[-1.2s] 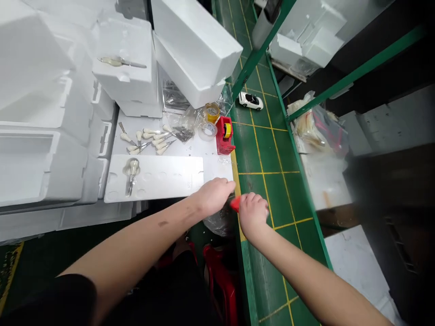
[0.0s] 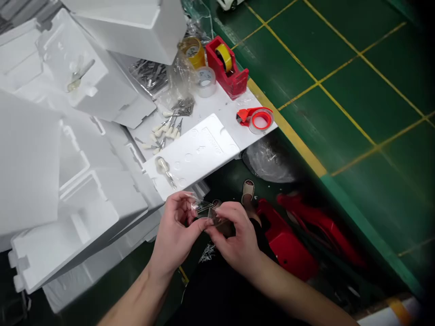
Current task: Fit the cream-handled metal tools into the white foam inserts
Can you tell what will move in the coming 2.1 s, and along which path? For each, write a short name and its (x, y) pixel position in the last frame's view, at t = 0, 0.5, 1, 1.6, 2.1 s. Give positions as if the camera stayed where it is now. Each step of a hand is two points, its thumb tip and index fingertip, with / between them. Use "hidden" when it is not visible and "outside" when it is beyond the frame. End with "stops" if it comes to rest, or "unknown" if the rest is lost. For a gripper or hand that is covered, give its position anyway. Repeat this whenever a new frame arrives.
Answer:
strip of clear tape: (205, 210) (224, 259) (205, 278) (215, 203) (209, 180)
left hand: (209, 215)/(192, 195) (219, 251)/(213, 225) (200, 245)/(195, 234) (203, 224)/(199, 208) (208, 197)/(201, 186)
right hand: (211, 230)/(217, 211) (239, 285)/(239, 252) (219, 313)/(226, 312) (229, 200)/(229, 202) (217, 175)/(221, 177)

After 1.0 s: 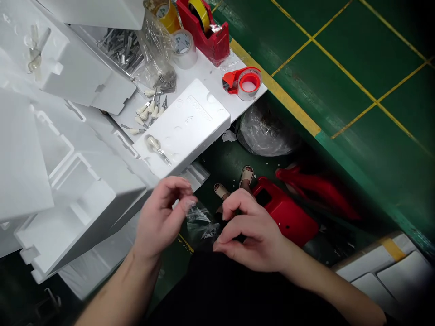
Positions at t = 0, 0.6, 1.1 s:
strip of clear tape: (202, 222) (211, 174) (203, 156)
left hand: (194, 198)/(188, 187) (202, 195)/(196, 181) (205, 172)/(196, 163)
right hand: (219, 247)/(225, 245) (224, 168)/(224, 169) (211, 148)/(215, 150)

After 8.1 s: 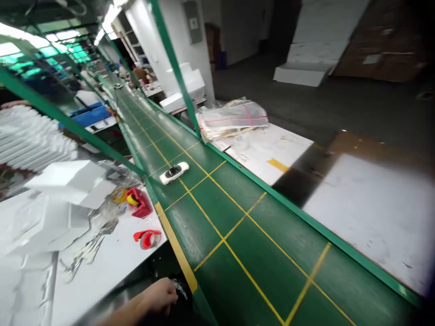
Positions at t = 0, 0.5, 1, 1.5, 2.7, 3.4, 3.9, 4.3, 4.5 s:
white model car with black roof: (174, 172) (174, 172) (174, 172) (174, 175) (152, 183) outside hidden hidden hidden
left hand: (179, 301)/(170, 309) (141, 226)/(146, 232) (113, 240)/(122, 243) (167, 169)/(170, 169) (122, 182)/(135, 182) outside unknown

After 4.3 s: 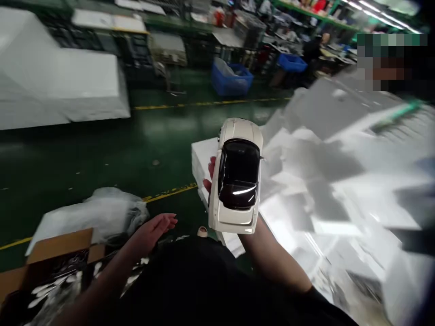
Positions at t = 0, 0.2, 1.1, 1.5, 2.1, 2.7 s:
white model car with black roof: (237, 176) (196, 127) (165, 34) (204, 18) (268, 36) (318, 52)
left hand: (170, 217)/(175, 215) (151, 166)/(163, 167) (152, 30)/(156, 36) (195, 13)/(198, 17) (263, 29)/(264, 35) (316, 47)/(314, 52)
right hand: (253, 167)/(229, 157) (202, 118)/(180, 107) (172, 30)/(157, 16) (213, 17)/(203, 8) (274, 34)/(272, 29) (322, 51)/(323, 51)

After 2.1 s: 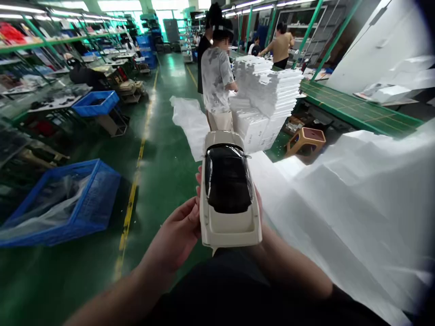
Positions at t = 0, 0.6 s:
white model car with black roof: (229, 188) (231, 89)
left hand: (203, 206)/(209, 200) (219, 88)/(223, 95)
right hand: (242, 171)/(212, 169) (234, 88)/(228, 85)

